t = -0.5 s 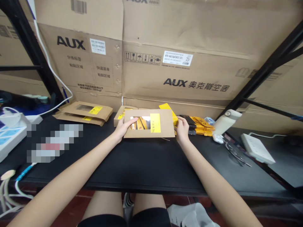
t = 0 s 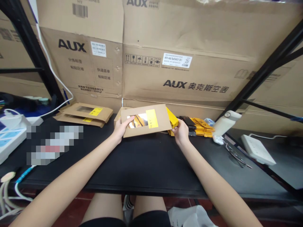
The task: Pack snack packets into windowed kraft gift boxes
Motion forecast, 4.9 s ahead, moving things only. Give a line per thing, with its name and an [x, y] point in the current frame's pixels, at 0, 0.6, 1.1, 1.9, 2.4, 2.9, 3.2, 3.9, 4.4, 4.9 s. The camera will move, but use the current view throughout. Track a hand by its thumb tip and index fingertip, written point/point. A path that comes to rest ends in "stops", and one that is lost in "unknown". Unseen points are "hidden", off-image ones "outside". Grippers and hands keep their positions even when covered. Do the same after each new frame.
windowed kraft gift box with yellow label: [146, 120] [146, 122] [148, 123] [149, 125] [149, 126] [150, 127] [150, 127] [148, 124] stops
yellow snack packet: [172, 117] [172, 124] hidden hidden hidden hidden hidden hidden hidden hidden
left hand: [133, 117]/[131, 115] [134, 119]/[131, 116] [136, 118]/[133, 116] [137, 119]/[134, 116] [137, 120]/[134, 115] [138, 121]/[135, 116] [138, 122]/[135, 116] [136, 119]/[133, 115] stops
right hand: [176, 120]/[174, 119] [174, 119]/[171, 120] [168, 120]/[166, 121] [163, 125]/[163, 123] [165, 124]/[164, 122] [168, 121]/[169, 126] [169, 120]/[169, 127] [162, 127]/[164, 125] [159, 130]/[161, 127] [161, 128]/[161, 122]

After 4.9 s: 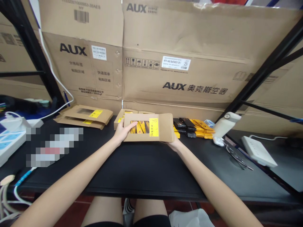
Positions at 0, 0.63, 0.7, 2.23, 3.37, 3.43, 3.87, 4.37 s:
right hand: [161, 129]/[161, 124] [159, 133]/[158, 124] [158, 133]/[157, 124] [156, 137]/[157, 127] unknown

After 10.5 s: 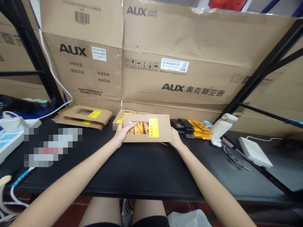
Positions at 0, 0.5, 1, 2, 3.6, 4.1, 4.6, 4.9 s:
right hand: [164, 133]/[162, 132] [166, 132]/[164, 131] [172, 124]/[170, 124] [174, 121]/[170, 120] [157, 139]/[162, 122] [158, 134]/[159, 126] [158, 133]/[158, 129] [161, 130]/[163, 133]

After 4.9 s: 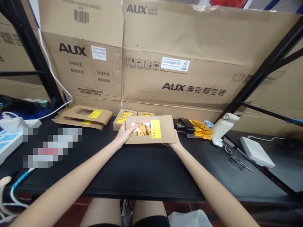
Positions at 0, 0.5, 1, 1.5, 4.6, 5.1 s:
right hand: [162, 130]/[163, 133] [162, 131]/[160, 127] [161, 137]/[161, 128] [159, 139]/[162, 141] unknown

